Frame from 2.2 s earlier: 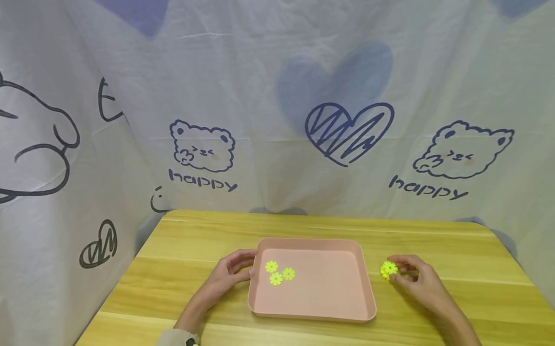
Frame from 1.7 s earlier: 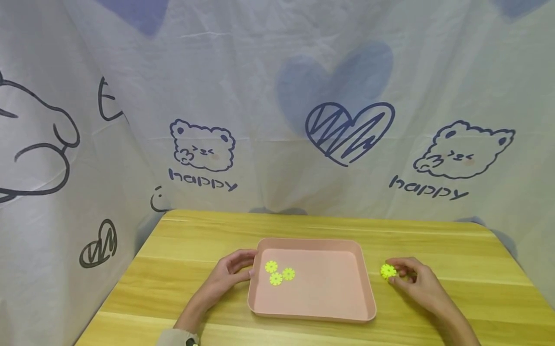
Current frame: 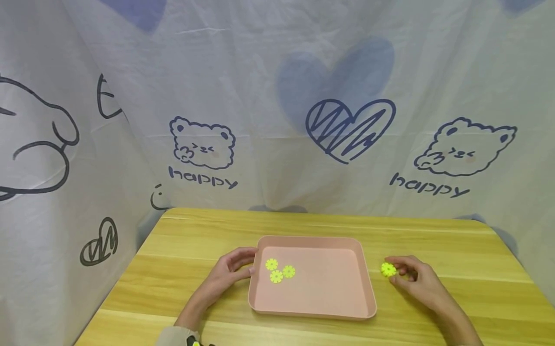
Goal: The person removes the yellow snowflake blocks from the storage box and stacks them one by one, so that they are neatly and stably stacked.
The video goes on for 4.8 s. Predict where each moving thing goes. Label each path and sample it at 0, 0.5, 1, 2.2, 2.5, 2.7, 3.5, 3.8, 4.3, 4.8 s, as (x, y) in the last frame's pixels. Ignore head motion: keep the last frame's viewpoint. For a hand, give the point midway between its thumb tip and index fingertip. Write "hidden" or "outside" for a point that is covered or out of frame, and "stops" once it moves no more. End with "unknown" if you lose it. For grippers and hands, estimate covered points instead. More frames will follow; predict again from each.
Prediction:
yellow snowflake block: (289, 272) (289, 272) (289, 272) (289, 272) (290, 273) (292, 271) (307, 257) (311, 258) (328, 262) (343, 264)
right hand: (380, 262) (378, 251) (353, 251) (288, 267) (289, 268) (292, 267) (305, 250) (310, 253) (322, 258) (336, 260)

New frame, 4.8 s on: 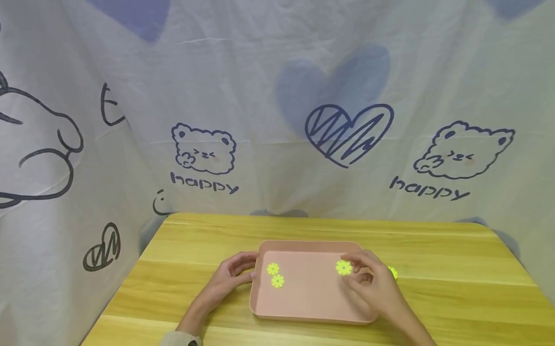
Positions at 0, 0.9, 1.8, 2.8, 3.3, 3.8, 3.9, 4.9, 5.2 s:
yellow snowflake block: (343, 267) (376, 262) (392, 269) (391, 272) stops
right hand: (337, 264) (368, 258) (384, 262) (382, 264) (381, 264) (381, 265) (381, 265) (382, 264) (387, 258)

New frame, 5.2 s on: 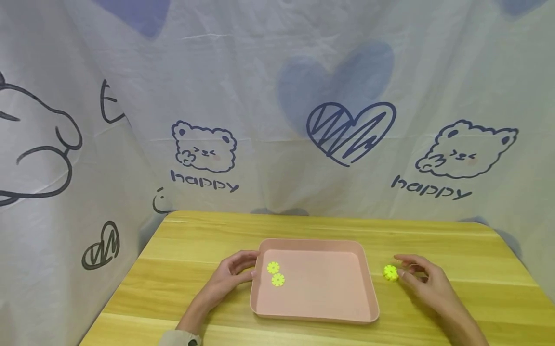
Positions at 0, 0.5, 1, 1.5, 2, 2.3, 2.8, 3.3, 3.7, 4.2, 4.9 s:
yellow snowflake block: (277, 280) (277, 280) (277, 280) (277, 280) (277, 280) (277, 280) (277, 280) (281, 282) (293, 277) (305, 271) (322, 270)
right hand: (388, 257) (381, 249) (346, 252) (314, 253) (293, 259) (285, 267) (278, 275) (283, 273) (291, 270) (305, 264) (320, 262)

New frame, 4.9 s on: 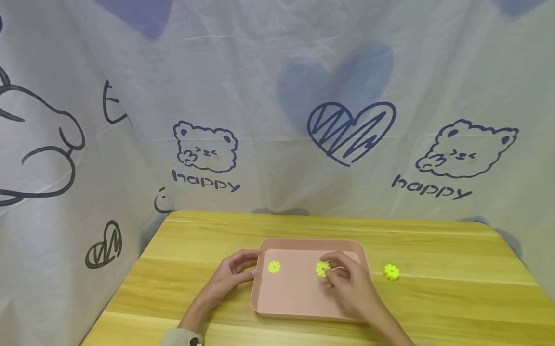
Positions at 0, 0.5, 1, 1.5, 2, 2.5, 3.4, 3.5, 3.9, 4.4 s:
yellow snowflake block: (323, 269) (335, 268) (351, 261) (368, 257) (380, 256) (393, 261) (393, 268) stops
right hand: (320, 261) (329, 264) (346, 258) (359, 253) (373, 253) (384, 255) (385, 262) stops

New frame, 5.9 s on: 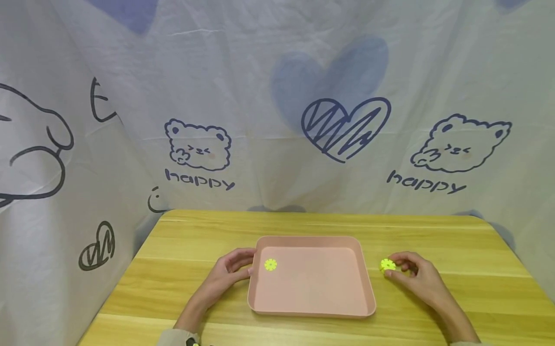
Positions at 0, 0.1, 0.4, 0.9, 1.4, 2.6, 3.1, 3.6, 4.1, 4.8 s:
right hand: (379, 259) (379, 259) (379, 259) (379, 259) (381, 253) (320, 252) (296, 253) (280, 254) (271, 259) (274, 265)

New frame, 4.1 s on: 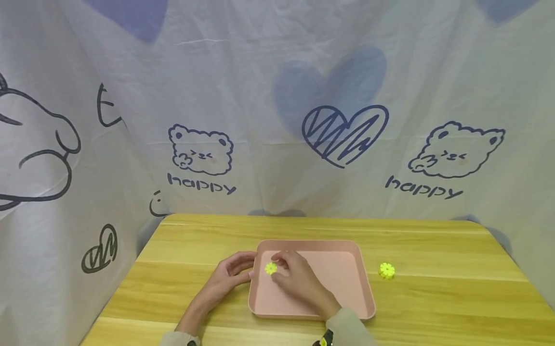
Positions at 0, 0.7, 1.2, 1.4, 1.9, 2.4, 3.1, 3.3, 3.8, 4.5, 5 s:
yellow snowflake block: (271, 268) (276, 274) (285, 271) (291, 270) (303, 271) (320, 266) (342, 267) (348, 266) (361, 262) (377, 262) (387, 262)
right hand: (272, 263) (275, 268) (282, 265) (289, 265) (301, 263) (319, 259) (336, 259) (343, 260) (353, 258) (369, 257) (379, 257)

